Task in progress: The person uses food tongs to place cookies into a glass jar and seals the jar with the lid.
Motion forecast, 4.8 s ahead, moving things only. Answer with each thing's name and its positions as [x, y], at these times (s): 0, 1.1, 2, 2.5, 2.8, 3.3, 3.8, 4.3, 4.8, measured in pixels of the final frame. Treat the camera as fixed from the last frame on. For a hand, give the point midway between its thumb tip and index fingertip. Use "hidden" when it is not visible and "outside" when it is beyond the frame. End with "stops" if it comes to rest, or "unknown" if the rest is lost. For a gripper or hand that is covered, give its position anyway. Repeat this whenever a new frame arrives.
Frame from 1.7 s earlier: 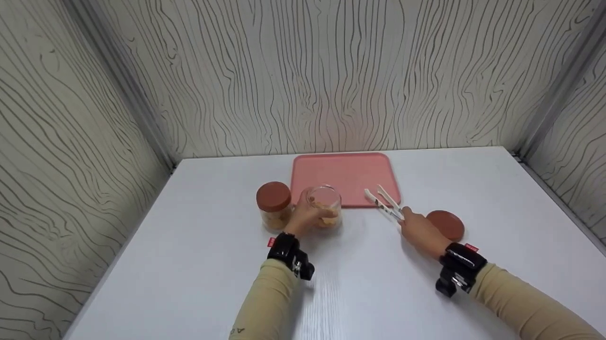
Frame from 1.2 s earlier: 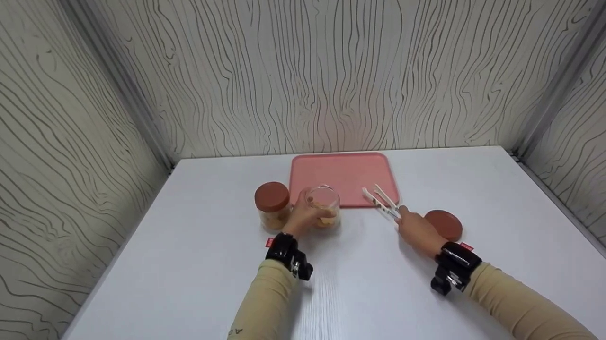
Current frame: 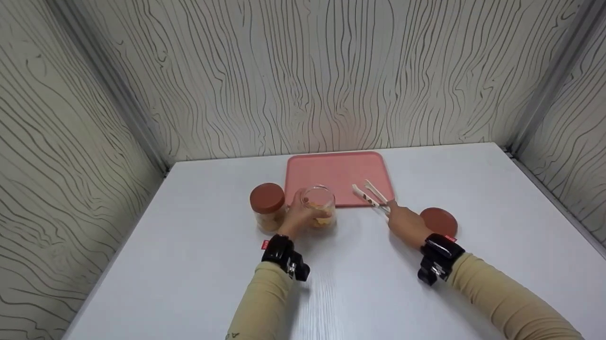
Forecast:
round reddish-brown jar lid: [438, 222] [438, 222] [438, 222] [438, 222] [438, 222] [438, 222] [436, 221] [436, 215] [418, 208]
right hand: [396, 221] [394, 218] [397, 211] [410, 211] [415, 214] [417, 222] [424, 229] [427, 219] [411, 212]

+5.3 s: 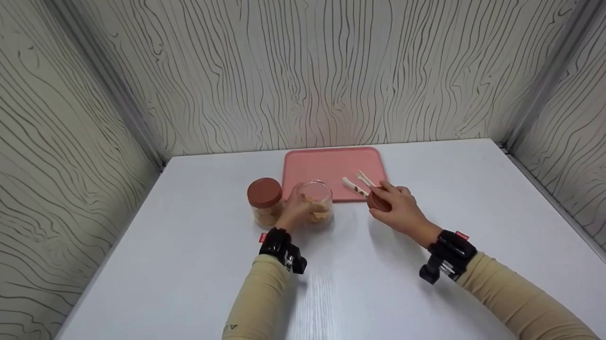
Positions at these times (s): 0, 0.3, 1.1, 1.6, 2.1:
round reddish-brown jar lid: [384, 199] [371, 197] [347, 196] stops
right hand: [379, 206] [366, 205] [343, 204] [339, 205] [338, 205]

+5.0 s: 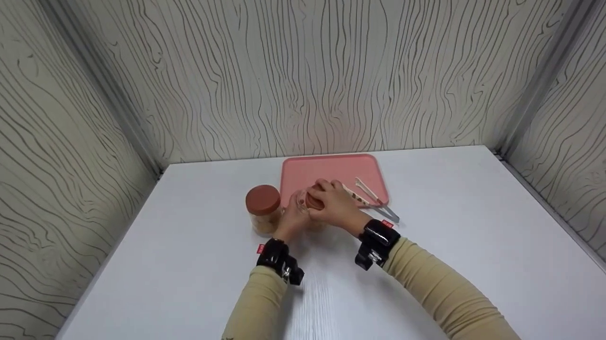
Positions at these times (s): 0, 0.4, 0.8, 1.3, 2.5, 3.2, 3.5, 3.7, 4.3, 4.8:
right hand: [317, 207] [313, 207] [311, 206] [309, 203] [307, 206] [309, 204] [306, 207] stops

